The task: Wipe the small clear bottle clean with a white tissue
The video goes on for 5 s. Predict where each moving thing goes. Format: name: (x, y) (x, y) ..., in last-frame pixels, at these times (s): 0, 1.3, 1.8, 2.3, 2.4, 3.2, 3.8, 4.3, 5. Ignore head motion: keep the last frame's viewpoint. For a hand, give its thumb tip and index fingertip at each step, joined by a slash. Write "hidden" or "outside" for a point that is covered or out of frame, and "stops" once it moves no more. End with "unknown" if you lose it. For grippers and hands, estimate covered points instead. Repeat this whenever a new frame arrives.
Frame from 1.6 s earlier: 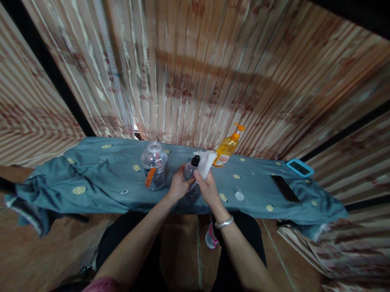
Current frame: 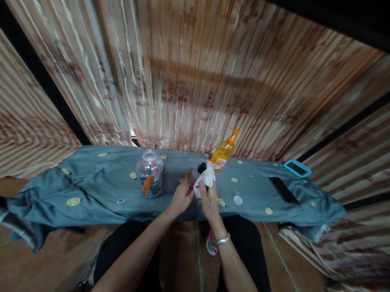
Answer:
small clear bottle with pink label and black cap: (196, 178) (192, 175) (188, 175) (190, 175) (189, 173) (199, 175) hidden hidden (216, 172)
white tissue: (205, 178) (205, 174) (204, 178) (202, 182) (201, 185) (195, 195) (195, 195) (192, 193) (188, 194)
left hand: (197, 188)/(193, 172) (195, 182)/(190, 168) (192, 179)/(186, 166) (193, 178)/(186, 165) (192, 177)/(184, 163) (201, 180)/(195, 167) (195, 182)/(191, 167) (183, 190)/(185, 185) (160, 180)/(131, 157)

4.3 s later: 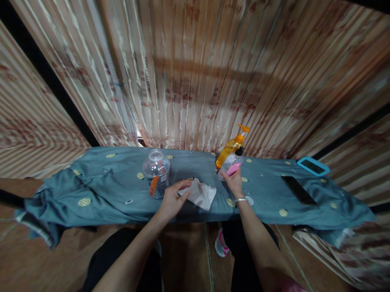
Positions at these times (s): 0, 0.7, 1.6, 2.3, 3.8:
white tissue: (200, 194) (196, 195) (196, 195) (196, 195) (179, 156)
large clear bottle with orange handle: (157, 174) (157, 174) (161, 166) (165, 169) (170, 167)
round white bottle cap: (249, 200) (248, 203) (147, 153) (145, 157) (165, 154)
left hand: (190, 190)/(192, 185) (167, 180)/(137, 157) (171, 174)/(152, 156) (174, 176)/(157, 156) (178, 173)/(164, 157)

